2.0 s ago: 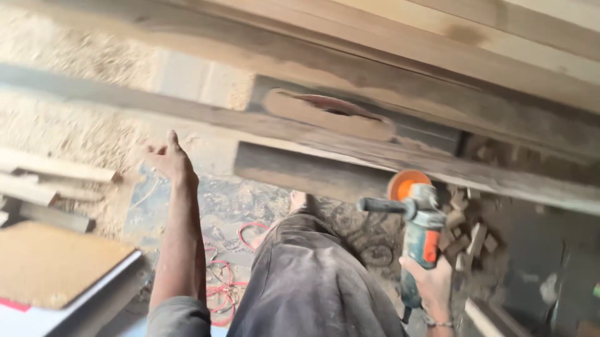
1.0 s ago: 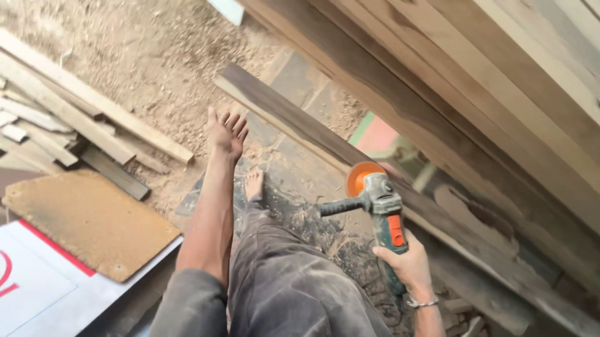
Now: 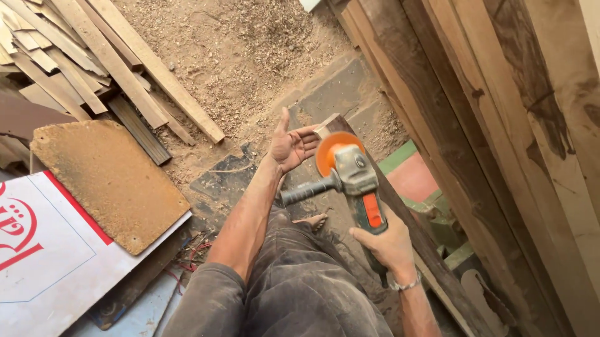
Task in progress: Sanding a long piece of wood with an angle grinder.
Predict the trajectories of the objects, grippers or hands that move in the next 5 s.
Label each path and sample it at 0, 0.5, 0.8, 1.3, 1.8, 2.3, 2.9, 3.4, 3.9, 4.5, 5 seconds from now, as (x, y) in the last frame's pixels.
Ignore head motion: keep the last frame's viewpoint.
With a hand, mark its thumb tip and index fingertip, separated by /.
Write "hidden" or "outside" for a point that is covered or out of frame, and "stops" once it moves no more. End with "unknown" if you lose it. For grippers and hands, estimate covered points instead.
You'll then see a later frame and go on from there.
orange and teal angle grinder: (361, 189) (365, 178) (375, 180) (419, 239) (441, 291) (419, 250) (400, 225) (426, 283) (449, 328) (447, 308) (464, 300)
long narrow wooden plank: (412, 234) (419, 245) (426, 247) (465, 274) (470, 286) (455, 267) (444, 259) (464, 279) (465, 279) (457, 272) (455, 271)
left hand: (280, 109)/(322, 127) (283, 109)/(323, 129) (286, 110)/(323, 128) (312, 106)/(328, 127) (318, 108)/(335, 127) (304, 105)/(329, 126) (305, 105)/(336, 127) (348, 127)/(343, 126) (343, 124)/(335, 121) (345, 118)/(328, 115) (338, 113)/(327, 110)
right hand: (351, 230)/(364, 206) (356, 221)/(369, 196) (365, 219)/(378, 197) (403, 278)/(418, 261) (418, 318)/(431, 308) (396, 283)/(408, 273) (384, 261)/(404, 241) (406, 312)/(421, 301) outside (422, 330)/(431, 323) (443, 328)/(456, 316)

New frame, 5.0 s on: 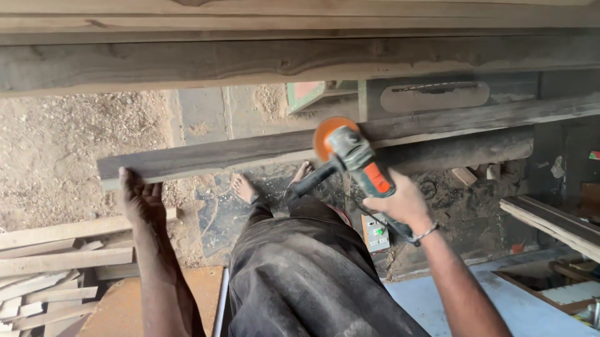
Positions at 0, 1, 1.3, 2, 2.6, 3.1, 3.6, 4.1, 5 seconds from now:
orange and teal angle grinder: (362, 164) (475, 173) (385, 169) (417, 180) (526, 182) (483, 195) (358, 169) (200, 175) (144, 171)
long narrow wooden plank: (366, 134) (363, 144) (360, 138) (356, 143) (350, 142) (362, 123) (338, 134) (274, 156) (279, 157)
left hand: (123, 173)/(132, 170) (101, 185)/(106, 180) (104, 185)/(110, 178) (93, 192)/(101, 183) (81, 199)/(87, 194) (108, 145)/(131, 150) (88, 173)/(100, 160) (98, 188)/(137, 158) (99, 187)/(146, 158)
right hand: (366, 204)/(374, 179) (461, 199)/(468, 191) (383, 206)/(392, 185) (415, 217)/(425, 199) (506, 204)/(514, 197) (465, 223)/(472, 212) (365, 210)/(367, 187) (226, 213)/(226, 183) (174, 207)/(168, 169)

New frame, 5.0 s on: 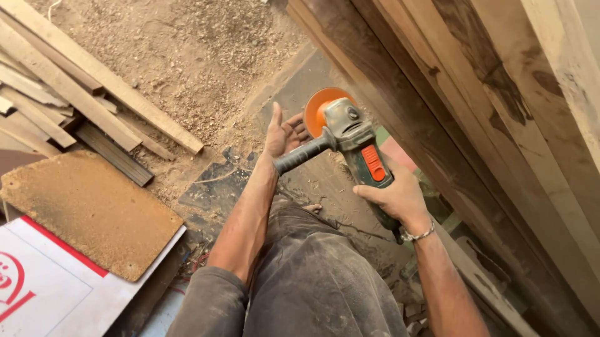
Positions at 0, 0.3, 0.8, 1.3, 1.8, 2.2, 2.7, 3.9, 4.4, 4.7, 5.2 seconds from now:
orange and teal angle grinder: (358, 145) (375, 172) (420, 224) (440, 262) (463, 294) (397, 204) (428, 235) (523, 325) outside (474, 275) (498, 303)
long narrow wooden plank: (427, 217) (435, 225) (456, 234) (466, 247) (469, 242) (452, 233) (470, 242) (461, 236) (455, 233) (464, 240) (464, 233)
left hand: (273, 103)/(312, 113) (276, 104)/(312, 112) (306, 99)/(317, 105) (331, 104)/(320, 100) (339, 106)/(304, 82) (322, 84)/(311, 89) (328, 87)/(324, 91) (373, 120)/(333, 111) (372, 135)/(354, 126) (378, 141)/(365, 134) (381, 139)/(361, 131)
right hand: (358, 191)/(370, 159) (372, 215)/(384, 187) (406, 262)/(419, 246) (423, 294)/(436, 276) (441, 313)/(446, 309) (386, 242)/(398, 224) (414, 271)/(425, 254) outside outside (464, 310)/(472, 290) (485, 333)/(493, 317)

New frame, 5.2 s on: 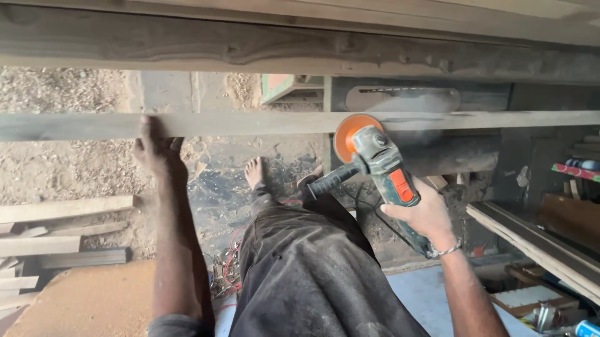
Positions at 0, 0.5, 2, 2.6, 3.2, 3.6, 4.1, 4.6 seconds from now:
orange and teal angle grinder: (386, 168) (453, 167) (458, 148) (543, 157) outside (535, 166) outside outside
long narrow wooden plank: (333, 123) (338, 121) (325, 121) (341, 125) (340, 128) (352, 133) (363, 136) (373, 140)
left hand: (145, 120)/(148, 120) (182, 113)/(181, 115) (190, 128)/(184, 97) (212, 107)/(191, 112) (234, 110)/(196, 138) (248, 111)/(215, 130) unknown
right hand: (385, 207)/(394, 183) (443, 202)/(452, 180) (454, 186)/(460, 163) (535, 193)/(538, 178) outside (547, 205)/(547, 178) outside outside

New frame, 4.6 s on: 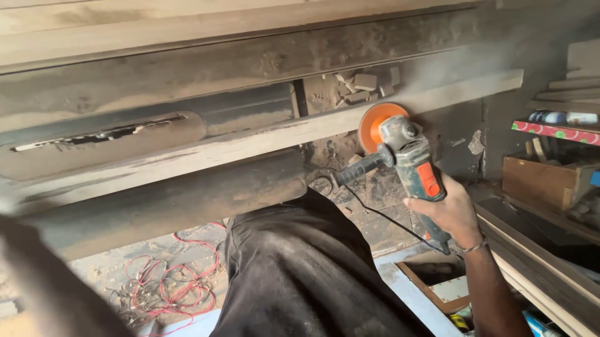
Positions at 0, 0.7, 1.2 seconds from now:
long narrow wooden plank: (187, 157) (216, 160) (221, 157)
left hand: outside (64, 199)/(49, 213) (71, 183)/(78, 191)
right hand: (408, 201)/(417, 182) (426, 197)/(432, 171) (416, 207)/(418, 175)

